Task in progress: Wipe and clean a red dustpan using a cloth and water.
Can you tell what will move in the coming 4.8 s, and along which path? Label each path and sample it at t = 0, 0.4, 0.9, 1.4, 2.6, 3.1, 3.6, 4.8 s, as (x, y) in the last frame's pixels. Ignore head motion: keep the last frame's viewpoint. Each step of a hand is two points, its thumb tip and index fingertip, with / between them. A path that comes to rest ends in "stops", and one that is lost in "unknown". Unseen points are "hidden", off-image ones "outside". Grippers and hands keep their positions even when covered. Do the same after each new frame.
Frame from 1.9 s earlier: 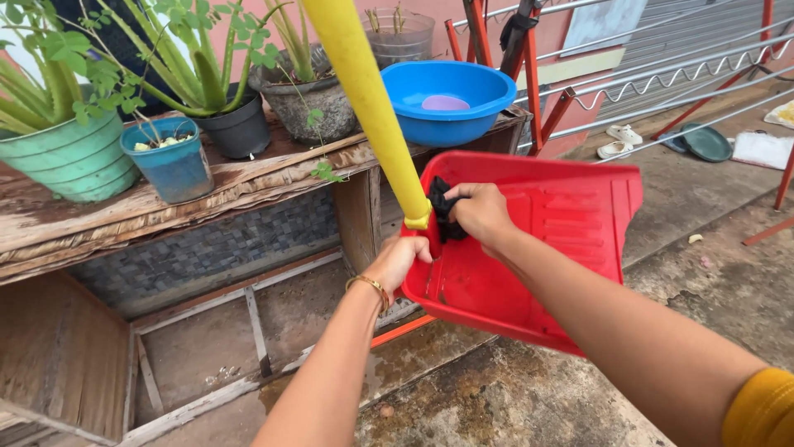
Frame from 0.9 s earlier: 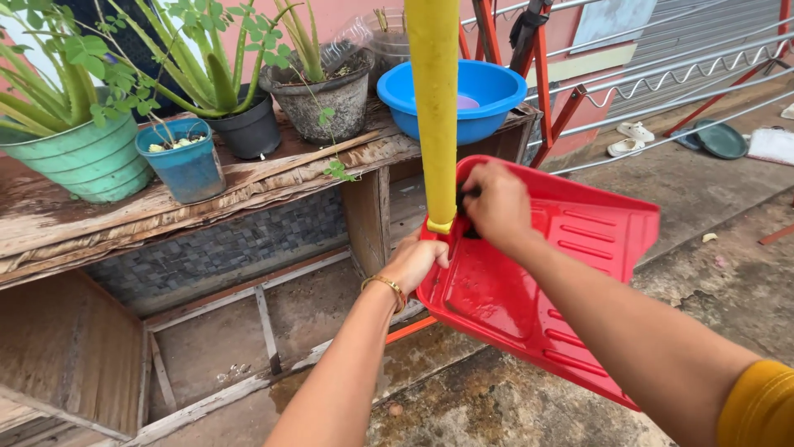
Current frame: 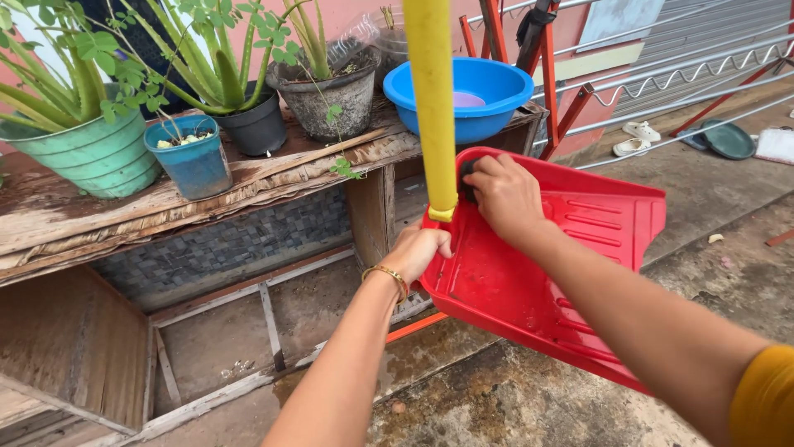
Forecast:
red dustpan with yellow handle: (531, 263) (504, 267) (518, 287) (491, 263) (443, 194) (443, 188) (465, 205) (473, 210)
black cloth: (469, 180) (521, 208) (486, 188) (541, 225) (514, 217) (523, 214) (491, 168) (499, 198)
left hand: (445, 249)/(451, 229) (427, 252)/(434, 230) (442, 254)/(447, 246) (412, 239)/(424, 218) (377, 182)/(373, 205) (376, 177)/(371, 194) (405, 186)/(388, 196) (407, 184)/(400, 199)
right hand: (479, 188)/(471, 178) (536, 217)/(520, 206) (497, 197)/(487, 183) (540, 225)/(556, 202) (516, 207)/(537, 211) (525, 220)/(541, 193) (498, 148)/(502, 129) (502, 186)/(514, 176)

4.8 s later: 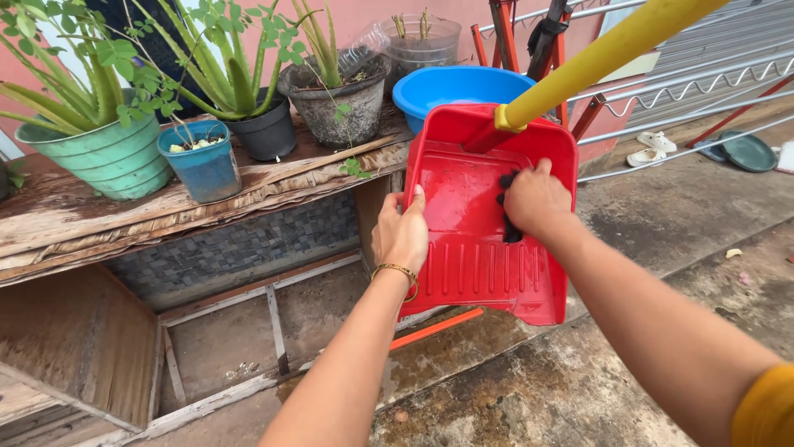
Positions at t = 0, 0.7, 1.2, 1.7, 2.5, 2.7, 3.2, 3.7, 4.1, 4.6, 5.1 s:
red dustpan with yellow handle: (484, 214) (494, 226) (488, 209) (480, 202) (478, 192) (478, 192) (484, 202) (483, 197) (489, 203) (498, 224) (507, 220)
black cloth: (510, 202) (525, 215) (537, 284) (561, 272) (538, 270) (542, 246) (546, 229) (568, 246) (554, 233) (526, 193) (467, 169)
left hand: (418, 186)/(412, 201) (443, 194)/(428, 199) (431, 186)/(420, 198) (419, 183)/(411, 197) (418, 180)/(409, 195) (418, 180)/(413, 194) (426, 189)/(416, 201) (425, 182)/(418, 199) (432, 183)/(429, 198) (437, 202)/(437, 217) (450, 201)/(433, 212)
right hand: (514, 191)/(526, 181) (540, 232)/(539, 214) (542, 301)/(545, 280) (574, 278)/(563, 259) (545, 284)/(536, 262) (546, 257)/(551, 236) (543, 242)/(557, 219) (570, 268)/(568, 243) (552, 250)/(554, 231) (518, 188)/(523, 174) (467, 181)/(468, 159)

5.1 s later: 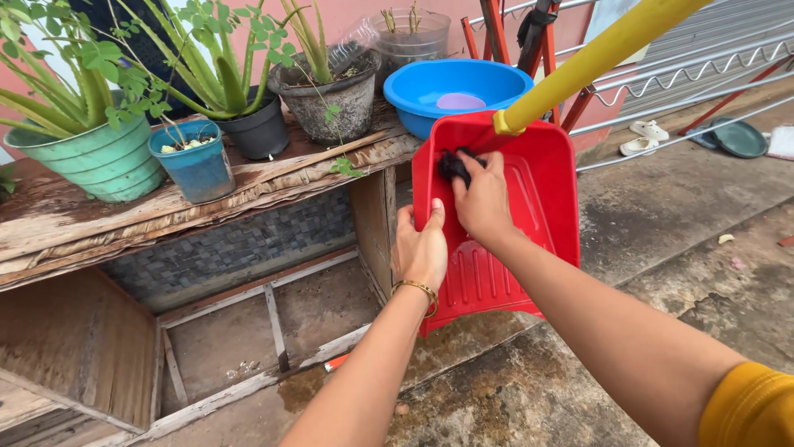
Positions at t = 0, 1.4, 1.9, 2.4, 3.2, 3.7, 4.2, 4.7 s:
red dustpan with yellow handle: (496, 217) (537, 205) (524, 209) (493, 205) (503, 224) (477, 232) (502, 283) (484, 304)
black cloth: (455, 166) (436, 167) (433, 192) (428, 265) (446, 211) (501, 179) (563, 197) (551, 221)
left hand: (438, 200)/(422, 211) (426, 190)/(441, 208) (408, 188)/(427, 201) (396, 181)/(418, 209) (430, 197)/(432, 225) (502, 251)/(438, 220) (372, 207)/(378, 233) (377, 222)/(404, 233)
right hand: (455, 178)/(457, 156) (438, 174)/(434, 163) (429, 192)/(431, 191) (445, 271)/(423, 261) (448, 174)/(434, 181) (484, 182)/(479, 173) (558, 200)/(539, 190) (534, 214)/(524, 214)

